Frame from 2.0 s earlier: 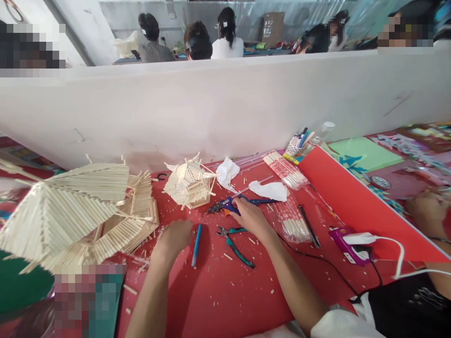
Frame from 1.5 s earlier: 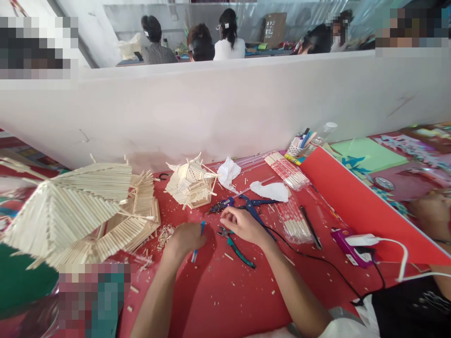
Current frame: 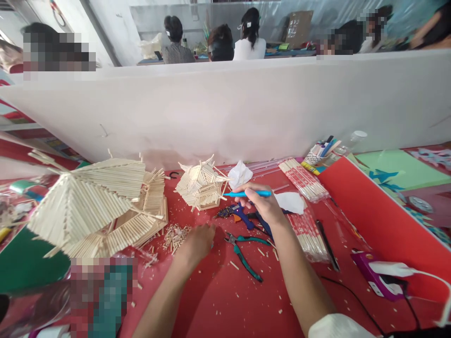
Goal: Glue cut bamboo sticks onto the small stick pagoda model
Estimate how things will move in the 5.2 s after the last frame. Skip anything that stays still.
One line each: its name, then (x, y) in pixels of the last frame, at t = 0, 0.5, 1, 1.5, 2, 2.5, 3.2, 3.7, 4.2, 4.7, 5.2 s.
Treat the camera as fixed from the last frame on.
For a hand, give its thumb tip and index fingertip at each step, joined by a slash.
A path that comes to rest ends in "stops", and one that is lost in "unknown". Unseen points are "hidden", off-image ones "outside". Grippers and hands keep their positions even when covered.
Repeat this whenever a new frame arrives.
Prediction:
light blue marker pen: (249, 194) (237, 191) (235, 192) (235, 192) (235, 192) (236, 192) (249, 188) (245, 213) (241, 218) (238, 218) (230, 222)
translucent pen cap: hidden (213, 247) (213, 247) (213, 247) (213, 247) (213, 247) (213, 247) (214, 249) (219, 233) (224, 229) (218, 229)
left hand: (209, 239)/(213, 236) (214, 208)/(215, 208) (211, 207)/(216, 206) (209, 207)/(217, 204) (209, 207)/(216, 204) (208, 207)/(216, 204) (206, 206)/(213, 202) (210, 250)/(212, 247) (219, 236)/(218, 237) (223, 232)/(223, 233) (220, 229)/(222, 223)
right hand: (244, 190)/(237, 195) (227, 193)/(226, 195) (225, 196)/(224, 196) (225, 196)/(224, 196) (225, 197)/(225, 196) (226, 196)/(225, 197) (238, 193)/(237, 193) (241, 217)/(241, 216) (240, 220)/(236, 220) (239, 221)/(232, 218) (231, 227)/(222, 225)

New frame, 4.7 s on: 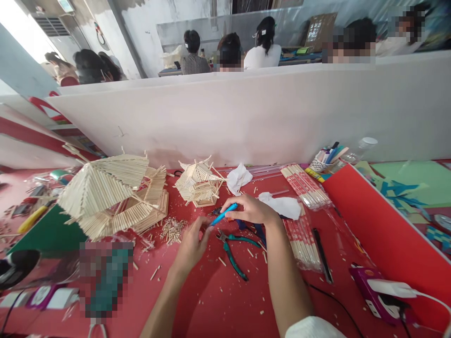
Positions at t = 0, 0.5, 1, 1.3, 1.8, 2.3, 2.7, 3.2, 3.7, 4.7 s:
light blue marker pen: (225, 214) (217, 215) (221, 219) (220, 220) (232, 219) (230, 221) (221, 217) (221, 218) (219, 219) (210, 232)
left hand: (211, 226)/(211, 227) (208, 223)/(211, 218) (207, 231)/(214, 225) (216, 231)/(221, 226) (217, 218)/(225, 217) (223, 225)/(218, 222) (215, 220)/(213, 221) (211, 220)/(212, 221) (209, 220)/(213, 218) (201, 233)/(199, 231)
right hand: (225, 216)/(220, 214) (218, 222)/(210, 219) (216, 228)/(217, 227) (225, 228)/(226, 230) (228, 218)/(227, 217) (225, 217)/(228, 223) (224, 217)/(223, 220) (224, 219)/(223, 221) (221, 219)/(222, 221) (231, 229)/(235, 225)

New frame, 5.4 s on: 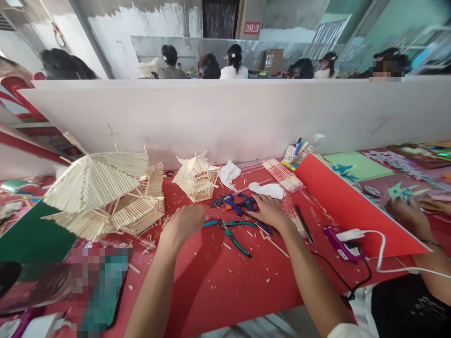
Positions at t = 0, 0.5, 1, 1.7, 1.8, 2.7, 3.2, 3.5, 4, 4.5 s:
dark blue cutting pliers: (252, 206) (257, 192) (246, 181) (243, 191) (242, 192) (233, 190) (232, 190) (230, 194) (225, 199) (224, 199)
short cut bamboo stick: hidden hidden (208, 199) (210, 192) (209, 192) (216, 190) (215, 191) hidden hidden hidden
left hand: (201, 215)/(202, 218) (200, 213)/(202, 214) (205, 199)/(205, 200) (208, 193)/(204, 194) (208, 193)/(204, 195) (213, 193)/(212, 195) (212, 194)/(211, 196) (215, 200)/(218, 188) (212, 203)/(218, 194) (211, 203)/(217, 194)
right hand: (249, 211)/(251, 195) (256, 200)/(257, 187) (251, 187)/(244, 179) (244, 191)/(238, 198) (243, 193)/(239, 200) (236, 194)/(231, 197) (235, 195)/(234, 199) (234, 200)/(231, 201) (230, 205)/(227, 204) (230, 205)/(226, 204)

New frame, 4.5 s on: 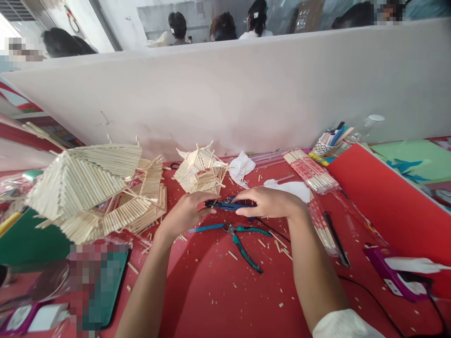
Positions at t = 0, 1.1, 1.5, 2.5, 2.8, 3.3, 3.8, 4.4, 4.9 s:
dark blue cutting pliers: (230, 206) (228, 208) (225, 219) (225, 230) (220, 226) (218, 223) (254, 212) (272, 217) (265, 221)
left hand: (213, 208)/(222, 197) (210, 208)/(219, 198) (213, 212)/(221, 202) (212, 211)/(218, 215) (205, 212)/(213, 215) (202, 210)/(212, 210) (211, 209)/(216, 206) (208, 202)/(213, 199) (199, 197)/(207, 191)
right hand: (236, 213)/(233, 209) (235, 213)/(231, 207) (235, 218)/(231, 210) (232, 221)/(244, 207) (227, 220)/(237, 207) (224, 218)/(236, 206) (261, 209)/(272, 200) (267, 212)/(279, 203) (238, 211)/(247, 208)

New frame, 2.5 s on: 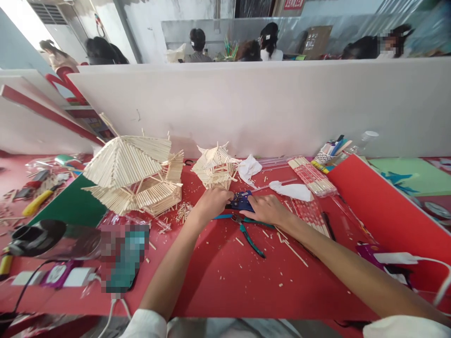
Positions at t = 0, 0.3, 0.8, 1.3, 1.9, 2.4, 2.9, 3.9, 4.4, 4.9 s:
dark blue cutting pliers: (244, 205) (239, 204) (237, 202) (266, 197) (277, 205) (281, 211) stops
blue hot glue gun: (242, 195) (242, 195) (242, 195) (242, 195) (242, 195) (244, 195) (247, 188) (256, 171) (253, 173) (249, 175)
left hand: (225, 200)/(230, 204) (218, 200)/(225, 204) (216, 198)/(224, 200) (226, 196)/(230, 194) (223, 191)/(228, 189) (217, 185)/(223, 181) (215, 182)/(218, 182) (215, 185)/(220, 187) stops
right hand: (241, 211)/(251, 201) (236, 210)/(245, 201) (233, 208)/(244, 200) (267, 203)/(277, 197) (272, 207)/(283, 201) (246, 205)/(253, 203) (253, 200)/(250, 195) (255, 179)/(254, 182) (251, 178)/(252, 181) (248, 179)/(251, 184)

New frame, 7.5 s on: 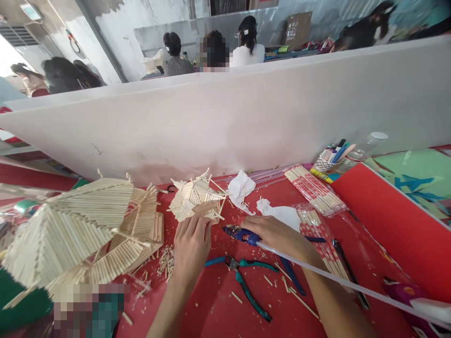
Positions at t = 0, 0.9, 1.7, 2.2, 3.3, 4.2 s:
blue hot glue gun: (243, 235) (245, 233) (244, 231) (245, 225) (244, 215) (240, 211)
left hand: (209, 223)/(211, 226) (207, 224)/(215, 220) stops
right hand: (257, 235)/(238, 232) (257, 235)/(245, 233) (251, 234)/(246, 234) (246, 232)/(239, 227) (243, 226)/(240, 228) (241, 220)/(241, 225)

